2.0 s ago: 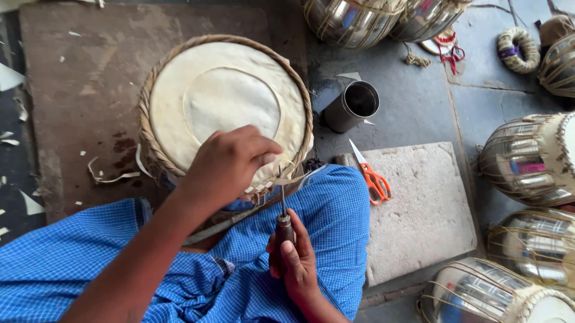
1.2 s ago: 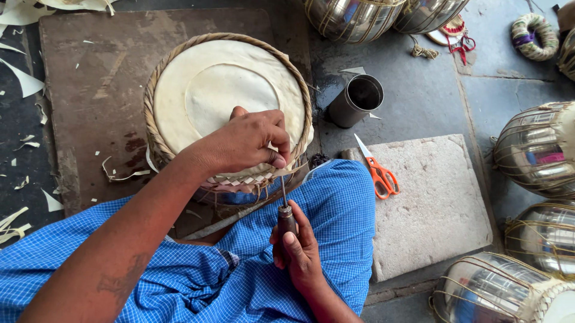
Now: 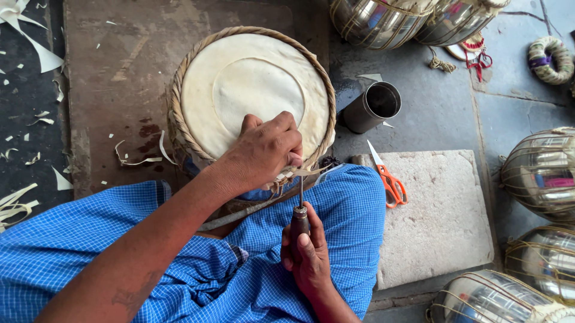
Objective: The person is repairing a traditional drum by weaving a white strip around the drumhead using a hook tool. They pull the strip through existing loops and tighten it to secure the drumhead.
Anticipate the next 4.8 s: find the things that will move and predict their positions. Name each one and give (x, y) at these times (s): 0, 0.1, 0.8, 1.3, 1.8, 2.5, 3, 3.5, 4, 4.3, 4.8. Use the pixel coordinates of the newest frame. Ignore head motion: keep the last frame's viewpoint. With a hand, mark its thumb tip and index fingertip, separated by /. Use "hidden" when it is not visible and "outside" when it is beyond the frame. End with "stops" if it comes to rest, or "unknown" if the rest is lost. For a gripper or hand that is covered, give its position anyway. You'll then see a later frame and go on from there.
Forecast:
metal drum with cream skin head and braided rim: (252, 109) (252, 109) (252, 109) (252, 109) (252, 109) (253, 110) (245, 103) (244, 105) (246, 102) (244, 104) (239, 105)
hook tool with dark wooden handle: (300, 218) (300, 218) (299, 220) (297, 220) (295, 220) (295, 220) (355, 264) (291, 288) (291, 288) (291, 288) (305, 284)
thin white lacing strip: (304, 171) (304, 172) (303, 172) (302, 172) (295, 168) (302, 172) (285, 175) (276, 189) (282, 193) (279, 189) (275, 138)
left hand: (300, 160)/(294, 155) (299, 159)/(293, 156) (293, 162)/(288, 158) (299, 158)/(291, 154) (291, 160)/(292, 147) (289, 187)/(296, 158) (274, 180)/(280, 166) (263, 195)/(271, 164) (263, 191)/(268, 170) (266, 190)/(270, 172) (267, 139)/(263, 139)
right hand: (304, 235)/(306, 203) (304, 235)/(305, 203) (309, 235)/(300, 204) (306, 235)/(299, 204) (305, 236)/(296, 205) (307, 236)/(296, 207) (341, 286)/(325, 250) (295, 195)/(282, 199) (305, 194)/(303, 205) (327, 234)/(330, 242) (325, 296)/(307, 273)

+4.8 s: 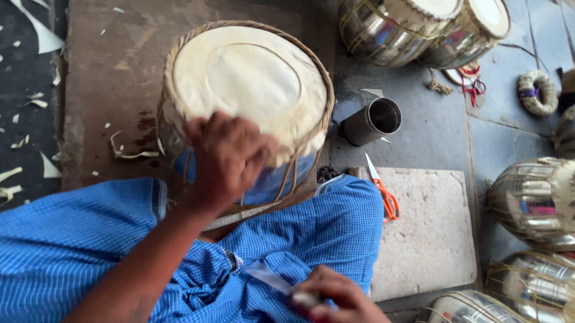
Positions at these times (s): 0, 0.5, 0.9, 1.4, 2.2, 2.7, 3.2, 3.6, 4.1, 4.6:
metal drum with cream skin head and braided rim: (247, 109) (236, 125) (236, 121) (234, 120) (236, 139) (235, 144) stops
hook tool with dark wooden handle: (298, 295) (310, 169) (307, 164) (305, 149) (281, 195) (286, 204) (286, 208) (279, 210) (274, 214) (267, 215)
thin white lacing strip: (283, 147) (285, 93) (279, 91) (263, 98) (280, 141) (285, 157) (280, 151) stops
left hand: (274, 147)/(270, 147) (266, 93)/(260, 90) (289, 115)/(260, 86) (286, 109)/(255, 92) (274, 142)/(271, 124) (283, 151)/(279, 144) (265, 155)/(257, 149) (263, 153)/(249, 149) stops
right hand: (318, 308)/(300, 283) (314, 201)/(326, 166) (312, 194)/(321, 157) (309, 171)/(313, 140) (272, 217)/(291, 182) (276, 225)/(293, 188) (278, 233)/(294, 193) (271, 236)/(288, 196) (268, 243)/(281, 200) (252, 242)/(276, 202)

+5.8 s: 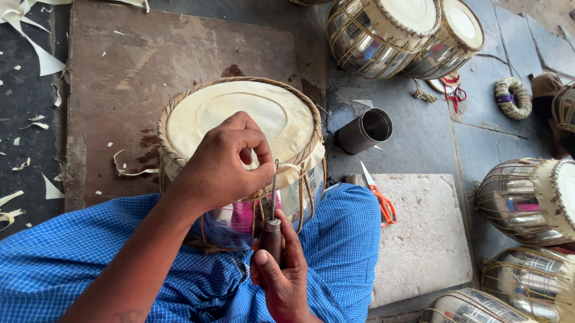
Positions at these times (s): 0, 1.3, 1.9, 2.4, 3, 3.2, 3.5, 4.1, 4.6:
hook tool with dark wooden handle: (272, 226) (264, 229) (265, 228) (265, 227) (266, 229) (270, 228) (275, 225) (279, 222) (293, 210)
left hand: (271, 166)/(263, 164) (259, 169)/(253, 169) (267, 174)/(261, 168) (263, 165)/(261, 163) (269, 167)/(263, 160) (266, 168)/(265, 161) (264, 169)/(261, 163) (277, 184)/(260, 162) (275, 178)/(261, 159)
right hand: (259, 252)/(278, 213) (254, 256)/(270, 215) (255, 255)/(271, 215) (255, 255)/(271, 214) (250, 256)/(274, 215) (252, 255)/(275, 214) (258, 250)/(283, 212) (267, 253)/(288, 210) (296, 251)/(301, 216)

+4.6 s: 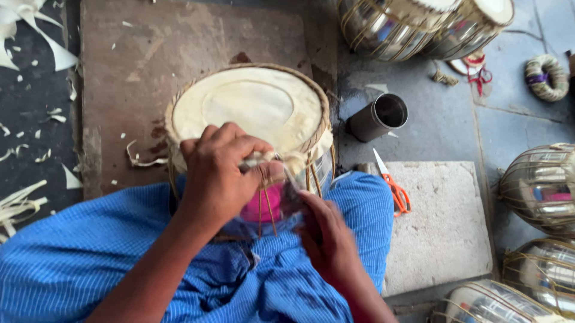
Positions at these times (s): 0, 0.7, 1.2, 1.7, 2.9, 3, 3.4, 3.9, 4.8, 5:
metal drum with cream skin head and braided rim: (251, 146) (255, 143) (257, 141) (259, 138) (258, 135) (257, 135) (255, 135) (244, 134) (253, 147) (253, 147)
hook tool with dark wooden handle: (301, 199) (312, 164) (313, 169) (340, 190) (325, 183) (325, 182) (308, 172) (292, 182) (295, 229) (293, 231)
thin white lacing strip: (286, 157) (293, 155) (300, 157) (270, 123) (282, 129) (282, 127) (273, 124) (274, 148) (289, 194) (286, 192)
left hand: (280, 167)/(266, 147) (285, 163)/(285, 153) (277, 162)/(291, 149) (304, 146)/(272, 110) (309, 144)/(278, 116) (310, 142)/(278, 115) (300, 130)/(273, 110) (298, 153)/(271, 132) (290, 195)/(285, 183) (287, 196)/(284, 186)
right hand: (304, 240)/(310, 205) (294, 170)/(308, 159) (301, 179)/(315, 161) (346, 209)/(349, 180) (329, 208)/(335, 177) (327, 205)/(335, 174) (315, 193)/(313, 167) (285, 199)/(303, 175) (286, 255)/(303, 222) (284, 256)/(298, 222)

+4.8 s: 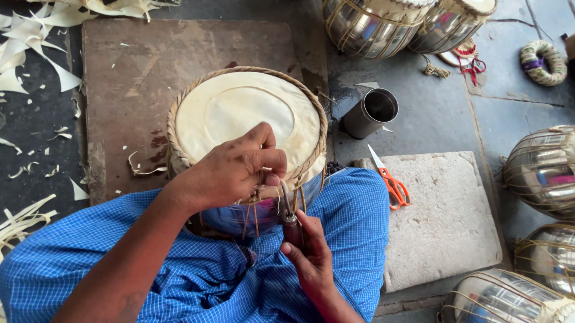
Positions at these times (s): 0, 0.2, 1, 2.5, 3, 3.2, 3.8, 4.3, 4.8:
metal drum with cream skin head and braided rim: (247, 146) (247, 146) (247, 146) (247, 146) (244, 141) (243, 138) (234, 129) (242, 138) (247, 140)
hook tool with dark wooden handle: (290, 222) (288, 224) (287, 226) (274, 223) (274, 223) (283, 196) (322, 237) (317, 179) (320, 190)
thin white lacing strip: (277, 184) (273, 182) (282, 191) (284, 185) (274, 176) (270, 144) (253, 124) (285, 177) (297, 189)
left hand: (278, 185)/(272, 174) (275, 186)/(271, 177) (276, 203)/(273, 191) (277, 194)/(266, 179) (270, 187)/(269, 175) (270, 154)/(267, 141) (249, 127)/(250, 112) (280, 178)/(280, 164) (289, 189)/(288, 175)
right hand: (283, 248)/(298, 215) (281, 250)/(294, 216) (287, 197)/(290, 199) (290, 194)/(292, 180) (281, 209)/(297, 196) (272, 225)/(285, 188) (302, 236)/(311, 224) (288, 177)/(299, 175) (304, 189)/(314, 194)

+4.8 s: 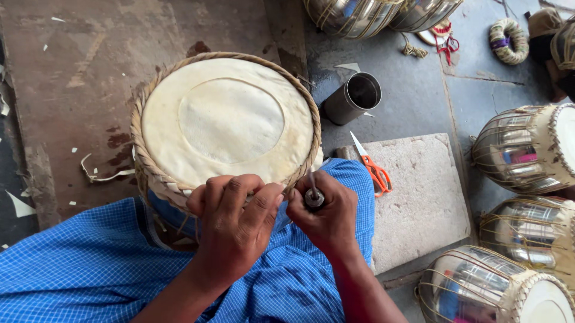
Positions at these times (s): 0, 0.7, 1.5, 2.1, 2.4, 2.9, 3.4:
metal drum with cream skin head and braided rim: (226, 139) (230, 138) (188, 117) (215, 141) (221, 135) stops
hook tool with dark wooden handle: (314, 195) (371, 180) (389, 149) (394, 80) (368, 89) (402, 129) (268, 155)
left hand: (281, 199)/(280, 186) (269, 201)/(273, 164) (210, 116)/(187, 111) (232, 229)/(225, 219) (248, 222)/(239, 212) (241, 191)/(233, 184) (241, 192)/(233, 188)
right hand: (294, 192)/(305, 197) (322, 166)/(331, 176) (388, 161)/(400, 147) (387, 73)/(402, 60) (366, 75)/(382, 58) (433, 107)/(434, 85) (352, 98)/(331, 90)

